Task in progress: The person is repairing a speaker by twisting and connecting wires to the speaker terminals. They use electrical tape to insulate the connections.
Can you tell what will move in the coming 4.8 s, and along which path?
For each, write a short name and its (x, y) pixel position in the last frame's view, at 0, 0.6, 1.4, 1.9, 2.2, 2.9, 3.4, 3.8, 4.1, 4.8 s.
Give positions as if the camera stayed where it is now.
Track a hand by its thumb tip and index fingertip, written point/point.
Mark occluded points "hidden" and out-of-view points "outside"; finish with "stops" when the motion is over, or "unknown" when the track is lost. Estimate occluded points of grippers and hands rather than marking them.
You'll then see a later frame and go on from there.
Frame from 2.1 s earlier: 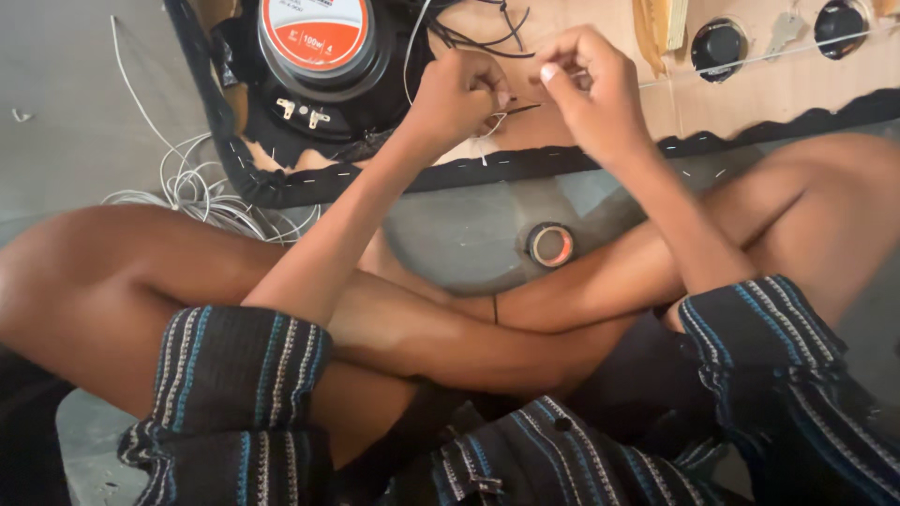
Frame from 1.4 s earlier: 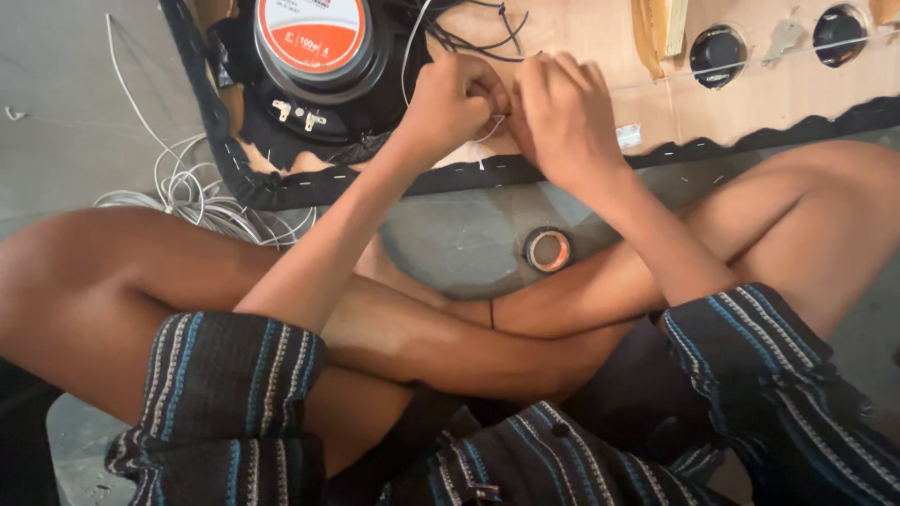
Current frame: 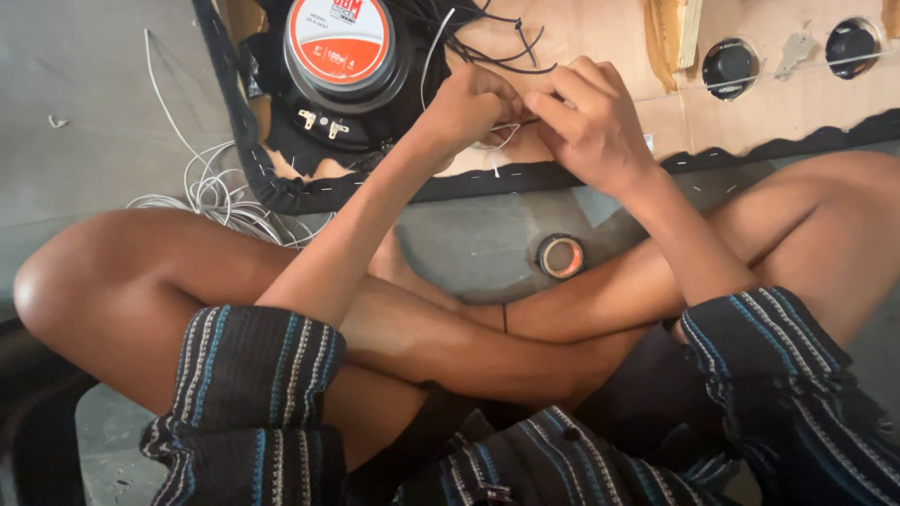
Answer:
black electrical tape roll: (560, 256) (560, 256) (560, 256) (569, 179) (578, 180) (575, 200) (575, 170) (577, 178) (587, 151) (733, 145)
long thin white wire: (728, 83) (731, 88) (717, 83) (789, 83) stops
short white and black wire leads: (502, 136) (502, 135) (522, 109) (523, 117) (523, 122) (525, 138) stops
left hand: (513, 104)/(520, 114) (512, 103)/(514, 115) (508, 106)/(516, 101) (566, 191)/(555, 165) (554, 169)/(549, 165) (546, 197)/(546, 187) (534, 161)/(538, 144) (536, 177)/(532, 166) (546, 154)/(537, 146) (641, 269)/(658, 230)
right hand: (544, 121)/(534, 105) (535, 112)/(540, 101) (575, 232)/(570, 208) (569, 164)/(578, 164) (570, 165)/(573, 167) (571, 188)/(571, 194) (572, 183)/(576, 165) (579, 195)/(574, 175) (577, 183)/(594, 133) (688, 175)/(684, 156)

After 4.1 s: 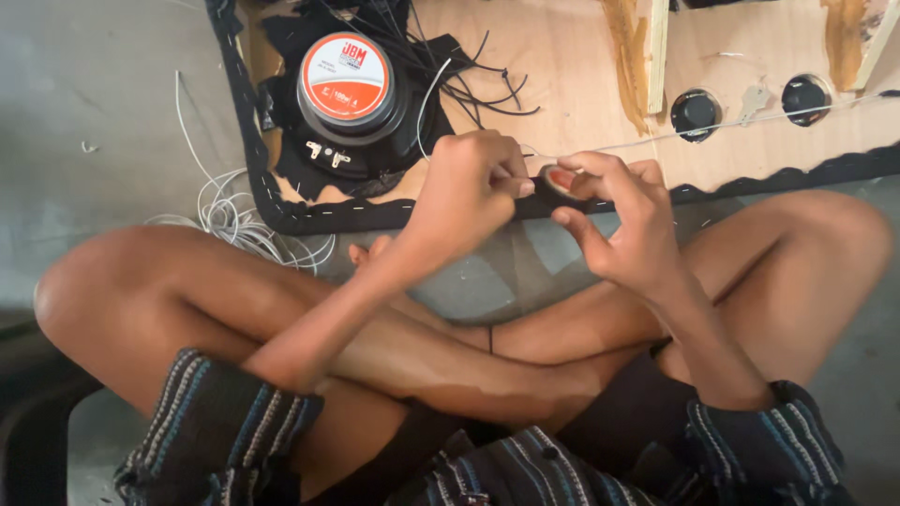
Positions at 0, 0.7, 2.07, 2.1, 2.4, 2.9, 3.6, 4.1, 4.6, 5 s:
black electrical tape roll: (562, 188) (695, 189) hidden hidden (657, 188) (670, 179) stops
short strip of black tape: hidden hidden (586, 191) (569, 172) (511, 118) (530, 127) (529, 138) (523, 139) (508, 142) (519, 151)
left hand: (527, 189)/(518, 181) (585, 309)/(594, 274) (559, 193)/(548, 185) (548, 170)/(531, 166) (487, 130)/(490, 142) (515, 138)/(523, 140) (507, 157)/(508, 149) (514, 158)/(510, 156) (505, 153)/(513, 166) (514, 150)/(505, 143)
right hand: (556, 217)/(571, 171) (655, 216)/(650, 198) (670, 162)/(687, 152) (668, 157)/(683, 147) (665, 162)/(669, 164) (534, 118)/(530, 124) (531, 147)/(520, 134) (526, 146)/(513, 133) (521, 156)/(509, 141) (529, 156)/(526, 146)

